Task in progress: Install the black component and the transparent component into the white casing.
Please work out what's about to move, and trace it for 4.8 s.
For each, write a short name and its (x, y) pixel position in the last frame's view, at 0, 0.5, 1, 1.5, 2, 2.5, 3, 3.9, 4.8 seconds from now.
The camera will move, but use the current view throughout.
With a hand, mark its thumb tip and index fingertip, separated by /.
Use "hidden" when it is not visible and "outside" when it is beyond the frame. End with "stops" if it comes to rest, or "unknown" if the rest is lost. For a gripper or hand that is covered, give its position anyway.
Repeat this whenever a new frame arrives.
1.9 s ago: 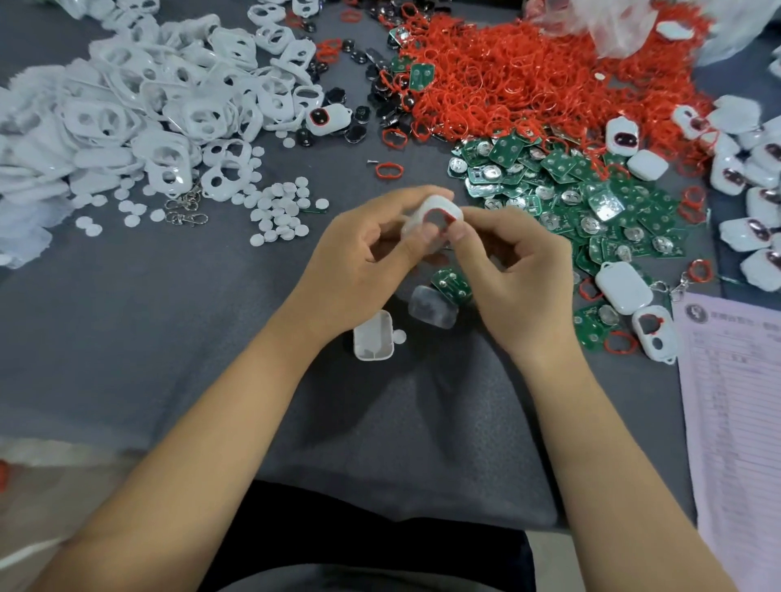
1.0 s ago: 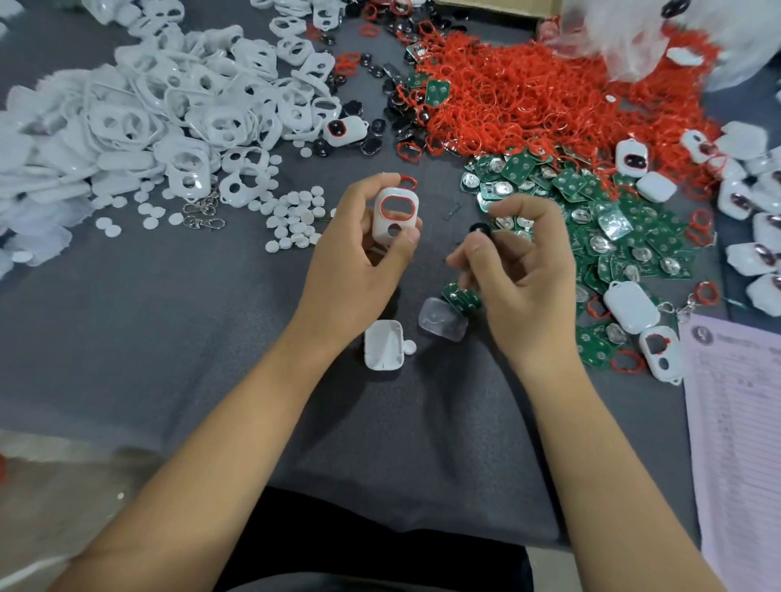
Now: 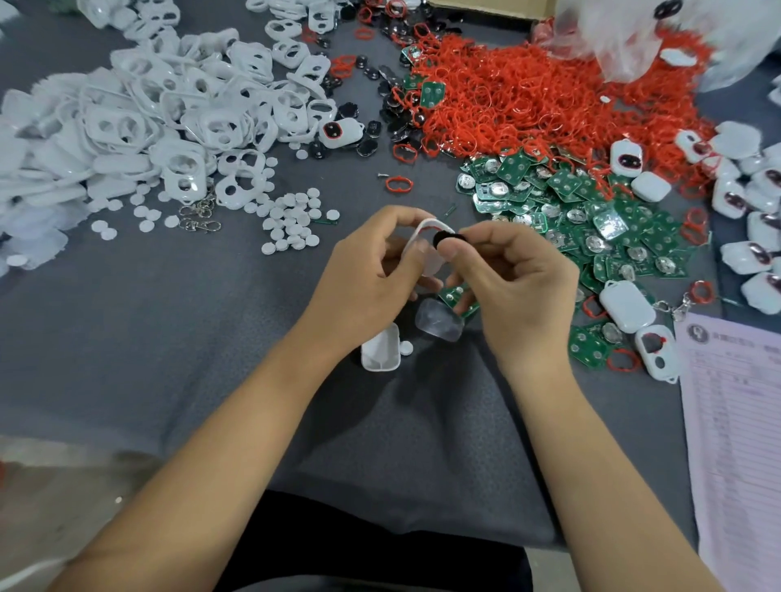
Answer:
white front casing with red-rimmed window: (427, 243) (444, 245) (441, 253) (423, 241) (406, 240) (422, 238) (424, 239) (431, 247) (432, 248)
black oval lens: (448, 240) (444, 243) (440, 244) (423, 233) (400, 227) (408, 232) (410, 236) (417, 242) (419, 242)
small white round button: (406, 348) (406, 348) (406, 348) (406, 348) (404, 351) hidden hidden (438, 251) (438, 253)
left hand: (423, 242)/(433, 226) (433, 254)/(444, 236) (426, 246)/(447, 236) (414, 235)/(428, 225) (399, 227)/(409, 223) (405, 232)/(419, 223) (408, 234)/(421, 235) (417, 240)/(430, 241) (418, 240)/(430, 242)
right hand: (451, 244)/(460, 241) (462, 240)/(458, 248) (454, 248)/(449, 244) (445, 255)/(447, 252) (400, 358)/(407, 346) (487, 241)/(481, 242) (456, 245)/(453, 249) (447, 250)/(446, 268) (449, 252)/(450, 270)

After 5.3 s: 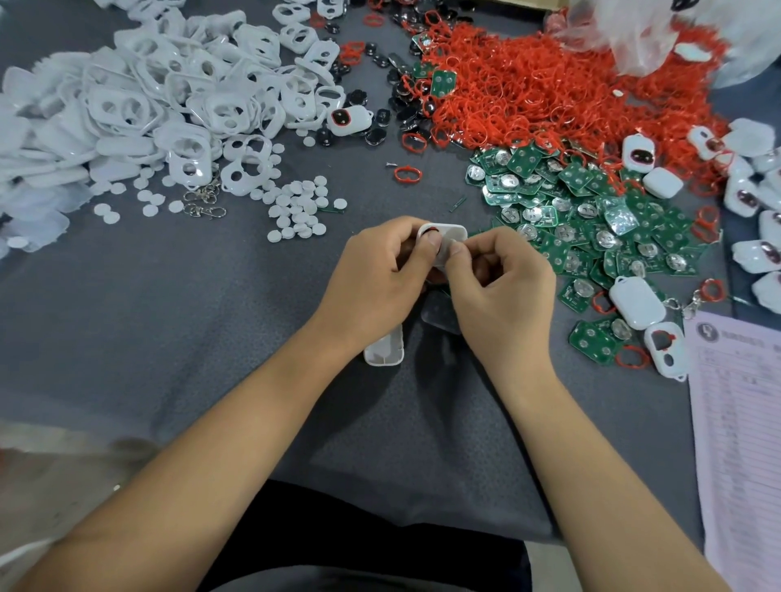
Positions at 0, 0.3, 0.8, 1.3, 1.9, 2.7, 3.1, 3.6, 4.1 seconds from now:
white front casing with red-rimmed window: (443, 242) (446, 243) (447, 242) (436, 236) (409, 209) (414, 221) (424, 229) (436, 235) (440, 237)
black oval lens: (431, 236) (434, 238) (435, 235) (424, 230) (395, 209) (400, 216) (411, 225) (423, 235) (428, 236)
small white round button: (449, 247) (449, 244) (448, 241) (447, 237) (419, 208) (424, 222) (433, 230) (446, 237) hidden
green circuit board: (456, 289) (456, 289) (456, 289) (456, 289) (456, 289) (501, 240) (491, 225) (473, 217) (469, 222)
left hand: (428, 233)/(440, 236) (431, 236)/(445, 239) (434, 233)/(449, 234) (428, 238)/(437, 234) (404, 213)/(415, 210) (405, 220)/(423, 213) (410, 226)/(434, 220) (405, 225)/(451, 223) (406, 228)/(454, 219)
right hand: (458, 246)/(461, 266) (459, 245)/(482, 263) (464, 242)/(456, 241) (486, 237)/(471, 225) (483, 255)/(471, 254) (495, 235)/(488, 221) (499, 229)/(495, 227) (485, 237)/(490, 201) (484, 229)/(489, 207)

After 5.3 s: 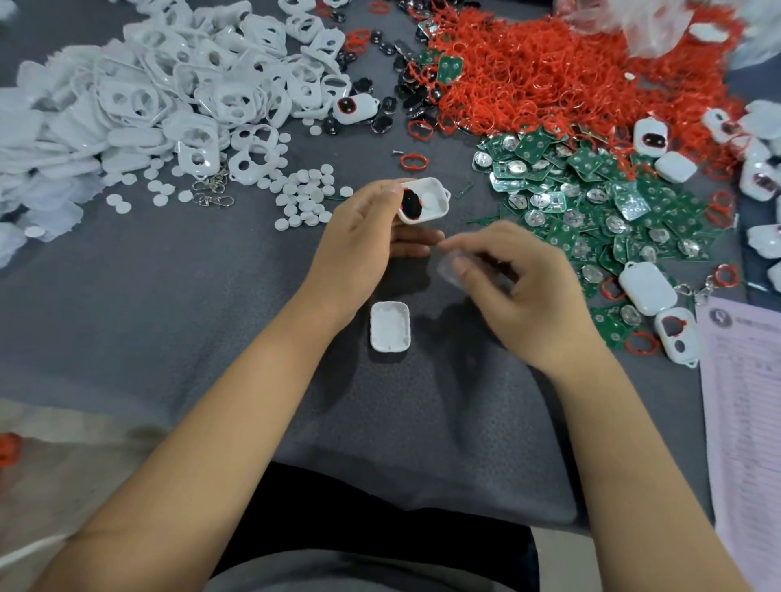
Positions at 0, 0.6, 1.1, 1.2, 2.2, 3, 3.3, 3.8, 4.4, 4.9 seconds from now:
white front casing with red-rimmed window: (421, 200) (434, 210) (440, 215) (441, 215) (456, 254) (450, 239) (456, 241) (459, 240) (458, 239) (454, 234)
black oval lens: (411, 204) (422, 212) (427, 217) (428, 216) (451, 255) (440, 240) (444, 241) (447, 238) stops
small white round button: (431, 201) (444, 211) (450, 216) (451, 216) hidden hidden hidden hidden hidden hidden
transparent plastic insert: (456, 269) (491, 217) (505, 198) (504, 206) (464, 223) (461, 233) (463, 242) (461, 238) (458, 238) (453, 234)
left hand: (389, 194)/(422, 193) (401, 198)/(440, 196) (412, 198)/(450, 197) (411, 201)/(453, 198) (428, 229)/(453, 211) (422, 242)/(437, 212) (421, 253)/(441, 218) (425, 252)/(441, 220) (425, 248)/(443, 217) (424, 245)/(440, 213)
right hand: (463, 264)/(443, 252) (508, 210)/(502, 211) (522, 202)/(514, 206) (520, 209)/(521, 203) (480, 227)/(471, 228) (482, 229)/(479, 228) (489, 228)/(477, 227) (493, 219)/(479, 220) (482, 222)/(474, 219) (468, 230)/(472, 219)

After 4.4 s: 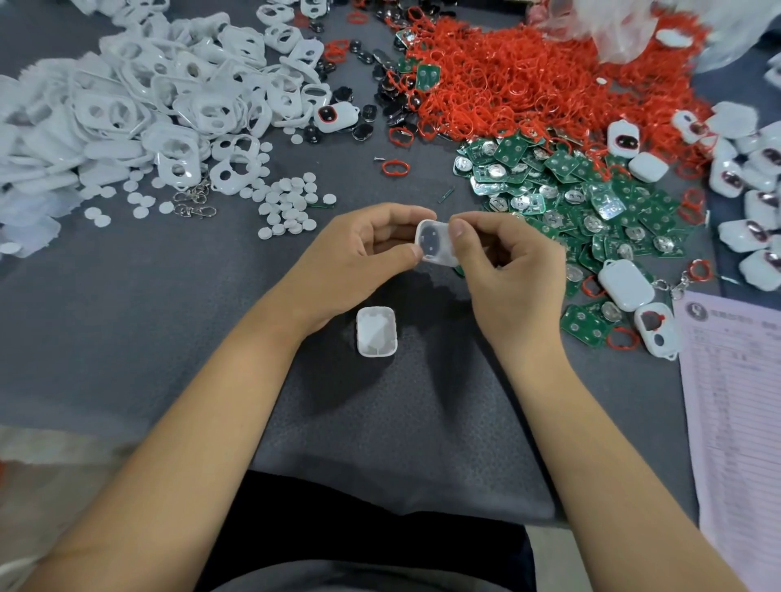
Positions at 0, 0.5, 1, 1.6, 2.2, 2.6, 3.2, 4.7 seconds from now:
white front casing with red-rimmed window: (441, 243) (437, 238) (437, 234) (435, 237) (414, 226) (424, 228) (423, 235) (425, 238)
black oval lens: (430, 240) (427, 237) (426, 233) (428, 237) (403, 228) (412, 230) hidden hidden
transparent plastic insert: (439, 242) (435, 238) (435, 234) (435, 237) (412, 226) (423, 228) hidden hidden
green circuit board: (460, 270) (460, 270) (460, 270) (460, 270) (464, 256) (477, 217) (428, 234) (426, 239)
left hand: (409, 253)/(425, 221) (408, 250)/(422, 218) (407, 246)/(425, 215) (417, 233)/(428, 224) (393, 225)/(403, 220) (394, 233)/(430, 215) (406, 248)/(441, 219) (405, 246)/(439, 225)
right hand: (463, 225)/(455, 223) (450, 234)/(454, 223) (453, 223)/(471, 203) (473, 226)/(459, 217) (469, 260)/(471, 241) (486, 215)/(493, 195) (442, 245)/(444, 209) (447, 241)/(443, 230)

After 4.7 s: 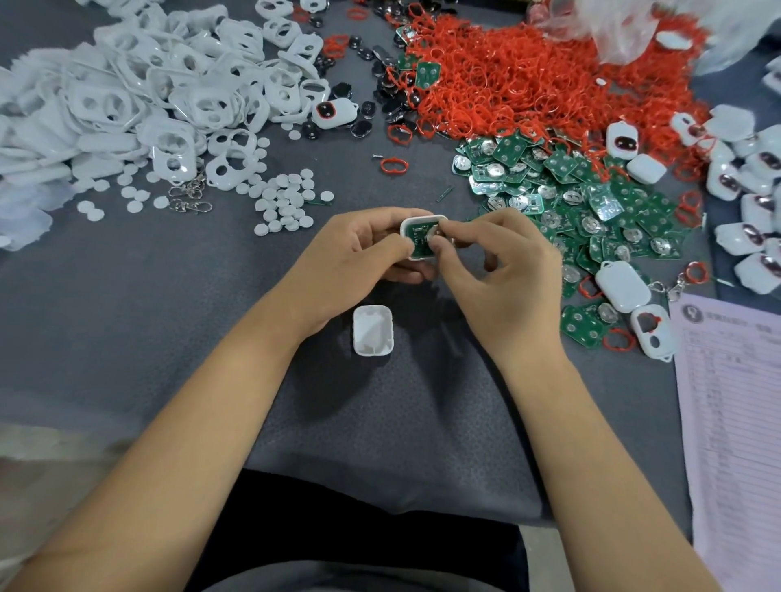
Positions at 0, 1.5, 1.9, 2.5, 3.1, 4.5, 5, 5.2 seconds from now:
white front casing with red-rimmed window: (423, 237) (425, 241) (401, 216) (387, 214) (387, 211) (390, 212) (408, 146) (419, 150)
green circuit board: (425, 238) (425, 242) (403, 219) (389, 217) (385, 211) (390, 214) (409, 144) (419, 149)
white back cover: (372, 331) (372, 331) (372, 331) (372, 331) (411, 271) (464, 222) (491, 160) (483, 160)
left hand: (403, 244)/(438, 224) (414, 239)/(437, 228) (400, 205)/(410, 209) (390, 204)/(408, 213) (395, 217)/(409, 220) (390, 196)/(410, 205) (410, 135)/(431, 134) (421, 142)/(431, 136)
right hand: (445, 240)/(442, 229) (440, 242)/(434, 234) (494, 217)/(478, 231) (356, 349)/(380, 290) (399, 284)/(409, 257) (456, 240)/(472, 194) (486, 162)/(483, 163) (479, 158)/(478, 153)

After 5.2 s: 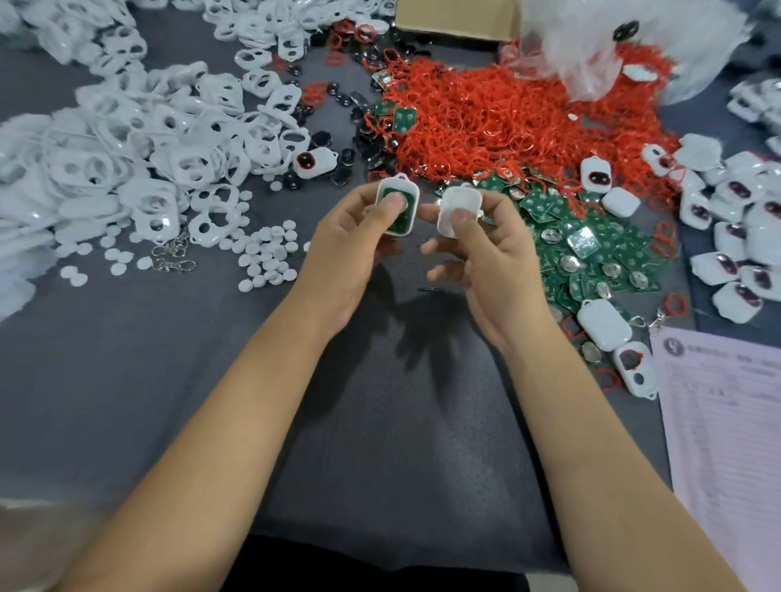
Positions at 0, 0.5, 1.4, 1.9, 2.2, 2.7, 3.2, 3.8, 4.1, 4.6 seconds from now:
white front casing with red-rimmed window: (397, 205) (395, 217) (399, 228) (409, 238) (407, 242) (392, 230) (398, 233) (406, 240) (412, 243) (412, 245)
green circuit board: (395, 209) (397, 221) (399, 229) (410, 238) (408, 242) (405, 238) (401, 234) (406, 241) hidden hidden
white back cover: (459, 211) (459, 220) (456, 222) (463, 232) (434, 226) (381, 260) (498, 190) (435, 231) (415, 237) (415, 239)
left hand: (398, 198)/(407, 191) (392, 215)/(395, 204) (382, 216)/(406, 217) (393, 228)/(416, 230) (389, 228)/(420, 231) (369, 220)/(407, 233) (394, 234)/(415, 225) (385, 220)/(421, 223) (382, 221)/(430, 231) (379, 220)/(425, 229)
right hand: (455, 210)/(455, 204) (456, 222)/(454, 219) (458, 227)/(468, 202) (439, 237)/(455, 219) (456, 233)/(464, 212) (384, 285)/(391, 242) (490, 206)/(501, 185) (431, 247)/(444, 215) (412, 253)/(422, 220) (415, 256)/(421, 224)

